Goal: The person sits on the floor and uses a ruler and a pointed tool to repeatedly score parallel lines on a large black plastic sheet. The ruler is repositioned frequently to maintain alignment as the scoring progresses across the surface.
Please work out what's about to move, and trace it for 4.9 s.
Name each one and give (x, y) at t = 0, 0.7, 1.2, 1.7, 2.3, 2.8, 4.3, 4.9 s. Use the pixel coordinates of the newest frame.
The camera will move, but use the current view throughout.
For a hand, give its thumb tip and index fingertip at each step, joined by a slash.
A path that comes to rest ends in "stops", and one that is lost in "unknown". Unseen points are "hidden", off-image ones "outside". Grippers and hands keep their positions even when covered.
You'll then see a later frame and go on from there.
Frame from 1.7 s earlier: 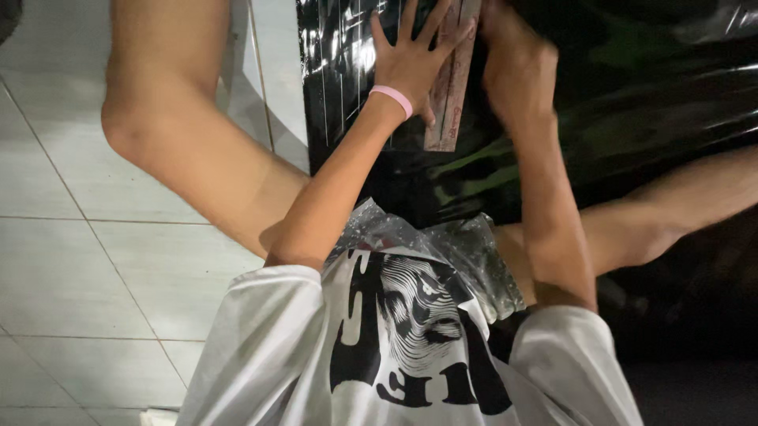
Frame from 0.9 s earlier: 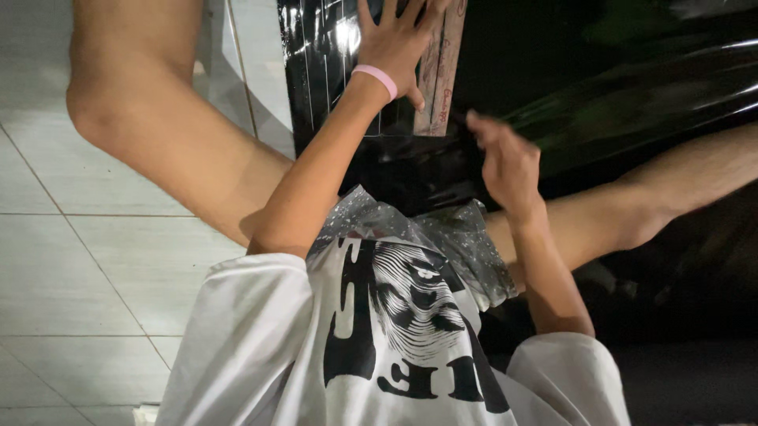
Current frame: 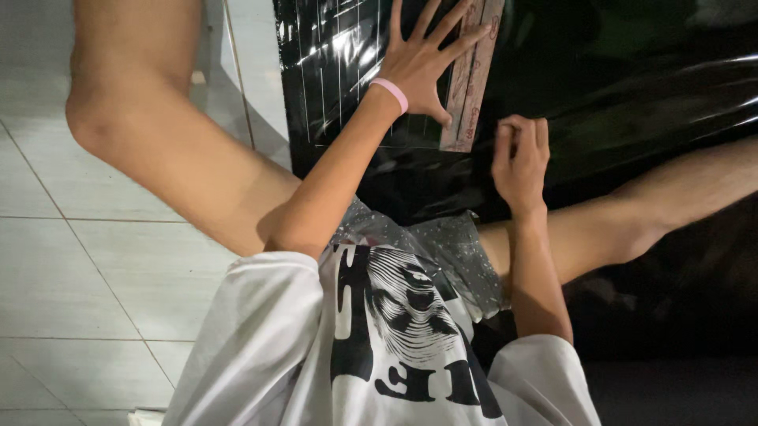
flat pinkish ruler with red writing: (470, 71) (470, 79) (471, 78) (472, 74) (469, 64) (472, 71) (493, 76) (491, 82)
left hand: (444, 127)/(486, 30) (448, 123)/(483, 25) (448, 123)/(485, 25) (449, 124)/(487, 24) (446, 123)/(482, 22) (447, 114)/(481, 16) (465, 124)/(508, 29) (466, 120)/(503, 27)
right hand: (498, 130)/(504, 115) (464, 152)/(489, 101) (463, 153)/(488, 102) (483, 133)/(508, 95) outside (490, 177)/(472, 156) (551, 138)/(537, 123) (557, 137)/(540, 123)

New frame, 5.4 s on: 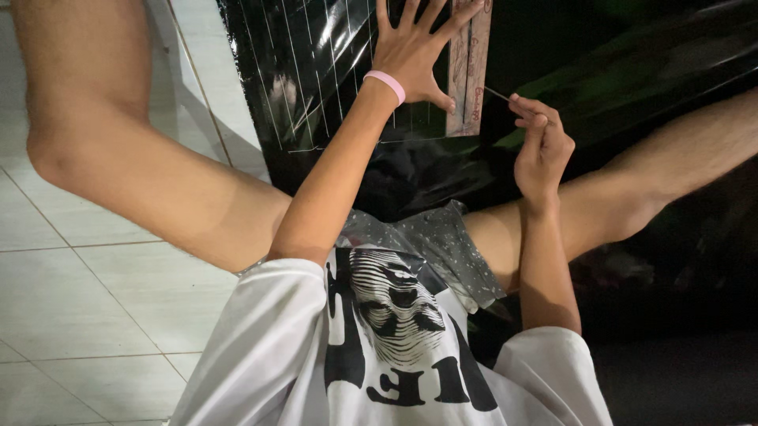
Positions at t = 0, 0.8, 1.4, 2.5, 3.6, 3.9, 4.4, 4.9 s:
flat pinkish ruler with red writing: (469, 62) (471, 47) (474, 58) (478, 50) (488, 60) stops
thin pointed metal scoring tool: (500, 95) hidden hidden (497, 98) (517, 100) (516, 93) (528, 58) hidden
left hand: (448, 108)/(478, 2) (449, 112)/(479, 4) (450, 103)/outside (457, 106)/outside (467, 104)/outside stops
right hand: (539, 109)/(522, 98) outside (491, 157)/(479, 143) (521, 117)/(507, 104) (550, 115)/(537, 104) (550, 107)/(536, 95) (571, 71)/(554, 59) unknown

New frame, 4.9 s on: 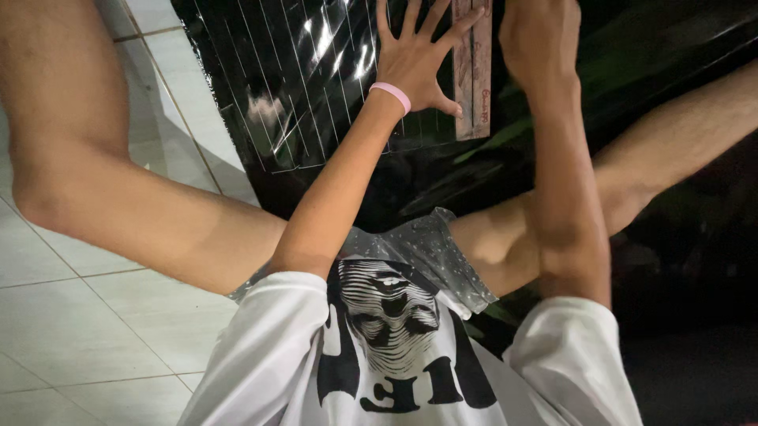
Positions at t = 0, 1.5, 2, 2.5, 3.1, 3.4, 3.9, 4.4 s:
flat pinkish ruler with red writing: (473, 64) (444, 69) (493, 45) (489, 23) (462, 12) (458, 23) (443, 66) (429, 52)
left hand: (455, 115)/(479, 13) (442, 54)/(442, 30) (475, 46)/(450, 2) (221, 112)/(188, 91) (236, 186)/(202, 166) (256, 226)/(223, 212) (190, 179)/(173, 178) (412, 115)/(414, 5)

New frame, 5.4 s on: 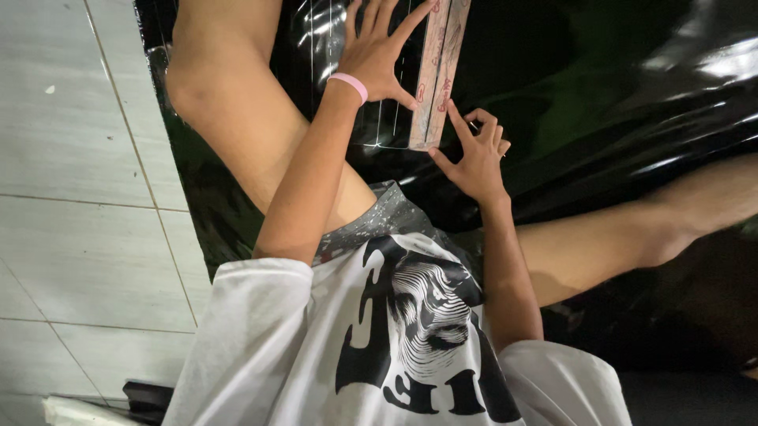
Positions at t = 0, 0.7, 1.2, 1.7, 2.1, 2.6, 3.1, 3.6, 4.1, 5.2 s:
flat pinkish ruler with red writing: (438, 71) (436, 57) (430, 57) (430, 61) (429, 68) (434, 65) (446, 62) (457, 66) (456, 69) (451, 59)
thin pointed metal scoring tool: hidden hidden outside hidden hidden hidden (453, 110) (469, 119) (475, 117) outside
left hand: (414, 109)/(429, 3) (411, 118)/(430, 5) (406, 118)/(447, 7) (409, 112)/(446, 6) (404, 106)/(445, 3) (406, 107)/(430, 2) (417, 119)/(464, 19) (428, 121)/(475, 25) (429, 119)/(472, 21) (424, 122)/(465, 22)
right hand: (431, 154)/(450, 104) (432, 144)/(472, 92) outside (452, 113)/(440, 92) (427, 164)/(415, 154) (476, 20)/outside (475, 134)/(465, 118) (499, 134)/(486, 125) (506, 130)/(495, 121) (531, 9)/outside

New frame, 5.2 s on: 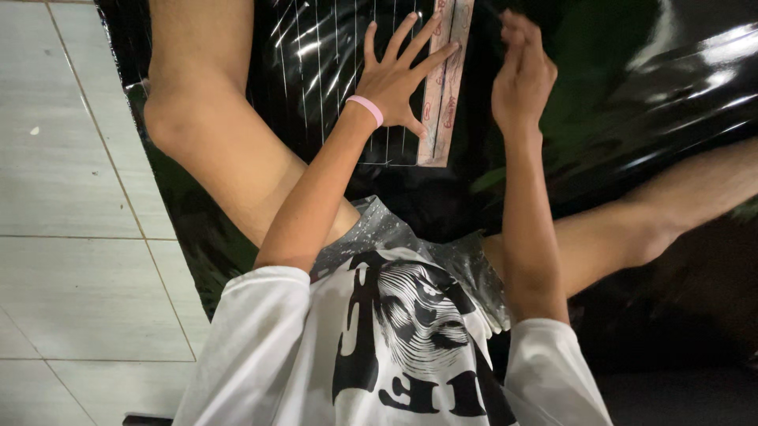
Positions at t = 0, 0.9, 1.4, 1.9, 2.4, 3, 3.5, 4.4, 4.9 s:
flat pinkish ruler with red writing: (444, 83) (446, 87) (449, 82) (458, 86) (456, 93) (455, 88) (452, 88) (453, 94) (448, 93)
thin pointed metal scoring tool: (495, 13) hidden hidden (471, 131) (480, 131) (494, 86) hidden hidden hidden
left hand: (422, 143)/(455, 48) (422, 137)/(459, 43) (423, 134)/(446, 28) (434, 138)/(471, 49) (433, 136)/(467, 46) (431, 137)/(468, 47) (430, 141)/(465, 49) (430, 136)/(452, 34) (427, 136)/(456, 45)
right hand: (516, 35)/(508, 16) (481, 186)/(466, 170) (459, 137)/(451, 129) (501, 145)/(490, 136) (512, 144)/(500, 134) (529, 102)/(516, 91) (510, 26)/(501, 13) (504, 87)/(491, 66) (475, 168)/(466, 158)

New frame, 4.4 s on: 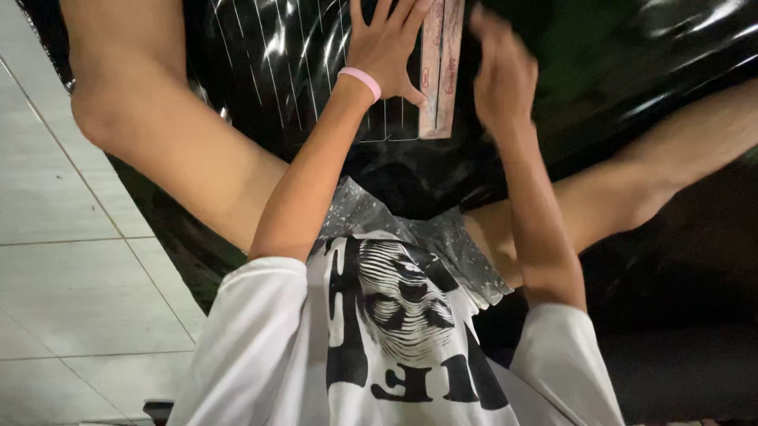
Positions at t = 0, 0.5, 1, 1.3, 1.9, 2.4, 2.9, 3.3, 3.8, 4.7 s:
flat pinkish ruler with red writing: (442, 62) (435, 61) (460, 61) (458, 61) (458, 57) (457, 55) (456, 55) (462, 57) (461, 60) (464, 54)
thin pointed metal scoring tool: hidden hidden (478, 105) (481, 101) (483, 98) (490, 76) hidden hidden hidden (471, 108)
left hand: (421, 110)/outside (417, 110)/(441, 6) (439, 109)/(469, 10) (437, 106)/(467, 6) (438, 109)/(468, 7) (436, 109)/(468, 6) (436, 114)/(467, 10) (440, 110)/(471, 6) (438, 105)/outside (446, 108)/(477, 2)
right hand: (495, 49)/(479, 26) (468, 142)/(458, 131) (513, 115)/(499, 108) (520, 112)/(504, 104) (519, 107)/(507, 100) (528, 85)/(514, 76) outside (497, 80)/(488, 49) (495, 158)/(479, 142) (504, 118)/(492, 108)

